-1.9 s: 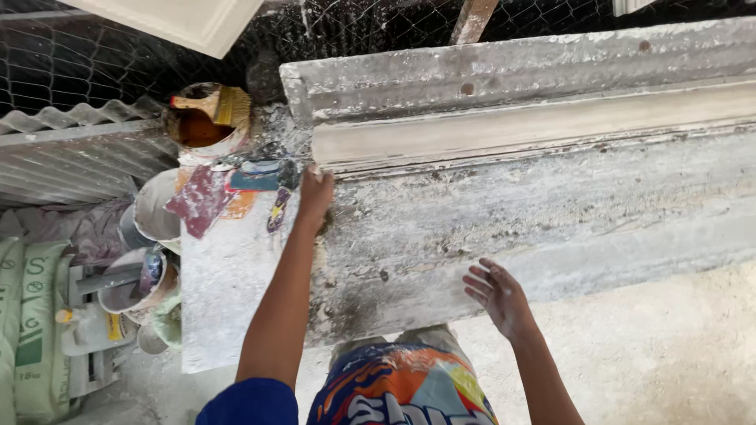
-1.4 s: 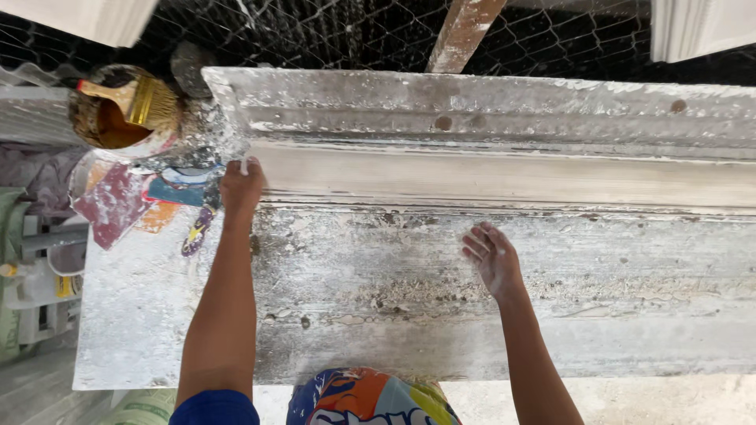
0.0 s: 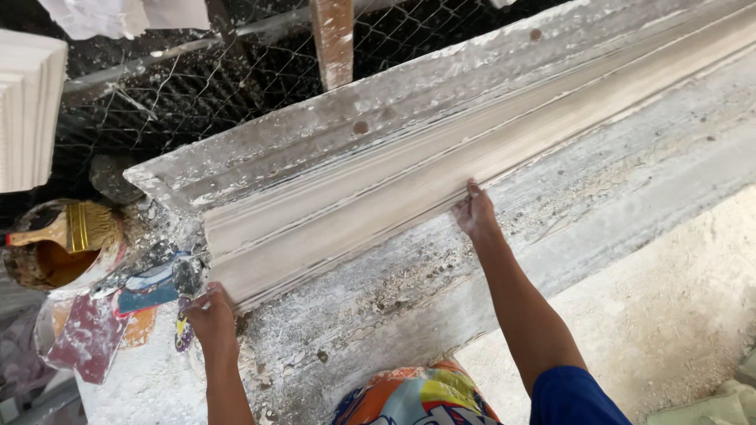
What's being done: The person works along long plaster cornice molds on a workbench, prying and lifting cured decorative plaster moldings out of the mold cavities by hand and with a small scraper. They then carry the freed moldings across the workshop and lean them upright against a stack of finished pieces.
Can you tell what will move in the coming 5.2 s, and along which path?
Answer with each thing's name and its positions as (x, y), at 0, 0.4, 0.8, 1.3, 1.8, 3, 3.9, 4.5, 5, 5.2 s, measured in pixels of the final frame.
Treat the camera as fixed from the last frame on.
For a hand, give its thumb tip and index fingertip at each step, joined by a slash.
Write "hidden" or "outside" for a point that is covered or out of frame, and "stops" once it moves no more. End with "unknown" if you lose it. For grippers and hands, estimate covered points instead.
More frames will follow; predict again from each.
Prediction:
long plaster cornice molding: (475, 159) (483, 152) (505, 154) (518, 151) (534, 170) (528, 275) (514, 278) (516, 275) (489, 303) (489, 303)
left hand: (214, 285)/(205, 294) (384, 254)/(393, 253) (383, 209)/(391, 215) (381, 225)/(373, 218) (397, 259)/(387, 251) (357, 361)/(363, 349) (386, 369)/(399, 359) (393, 358)/(401, 355) (420, 346)/(391, 342) (401, 331)/(372, 326)
right hand: (471, 175)/(461, 176) (459, 179)/(444, 179) (510, 185)/(478, 188) (668, 82)/(642, 82) (686, 102)/(662, 101) (675, 209)/(655, 202) (649, 226)/(669, 226) (653, 214)/(674, 213) (559, 250)/(563, 225) (530, 267)/(528, 243)

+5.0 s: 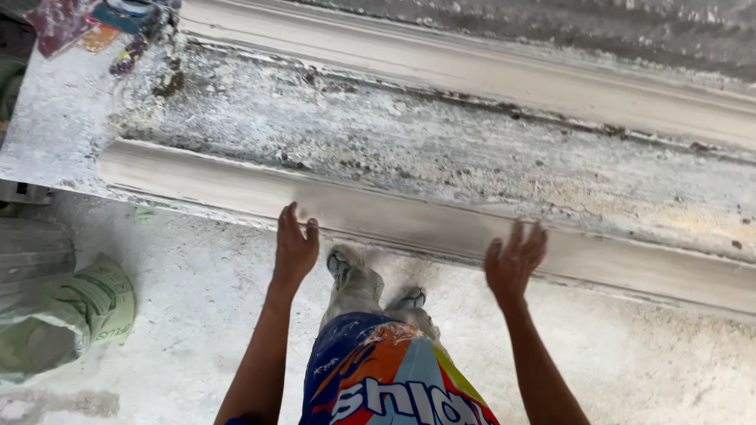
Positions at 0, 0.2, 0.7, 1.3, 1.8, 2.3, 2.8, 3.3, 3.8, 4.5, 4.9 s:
long plaster cornice molding: (467, 67) (467, 67) (467, 67) (438, 98) (443, 105) (429, 142) (439, 141) (485, 149) (519, 153) (527, 175) (531, 179)
left hand: (311, 219)/(292, 201) (303, 193)/(285, 175) (203, 50)/(192, 42) (212, 29)/(209, 41) (218, 37)/(206, 50) (196, 78)/(192, 102) (200, 101)/(195, 111) (394, 112)/(388, 98) (409, 101)/(401, 96) (400, 102)/(385, 111) (380, 99)/(368, 112)
right hand: (501, 238)/(524, 220) (460, 230)/(474, 209) (424, 149)/(431, 144) (444, 107)/(434, 111) (448, 118)/(439, 117) (440, 156)/(431, 164) (432, 164)/(427, 161) (421, 154)/(410, 167) (590, 193)/(586, 192) (658, 187)/(644, 183) (647, 204)/(631, 201)

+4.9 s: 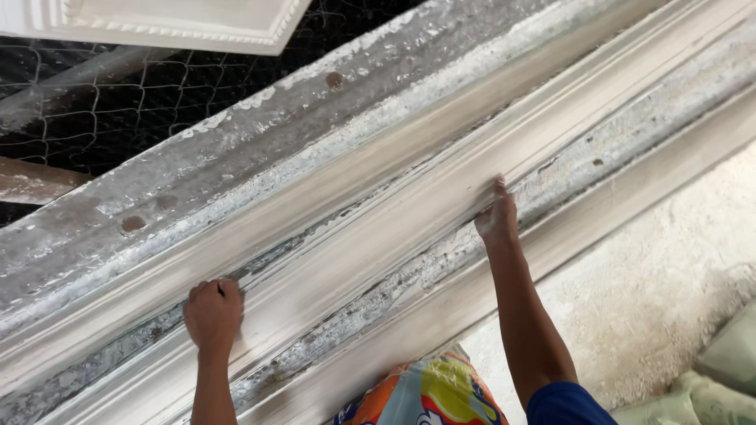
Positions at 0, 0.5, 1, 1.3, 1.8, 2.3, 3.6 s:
long plaster cornice molding: (408, 215) (423, 235) (431, 222) (433, 226) (394, 249) (314, 283) (204, 353)
left hand: (223, 280)/(224, 293) (224, 292)/(224, 308) (251, 272)/(246, 288) (255, 279)/(250, 296) (223, 287)/(220, 296) (209, 343)/(180, 330) outside
right hand: (503, 176)/(492, 174) (502, 200)/(487, 200) (512, 181)/(506, 201) (514, 189)/(501, 219) (501, 193)/(503, 220) (379, 263)/(385, 236) (183, 381)/(181, 348)

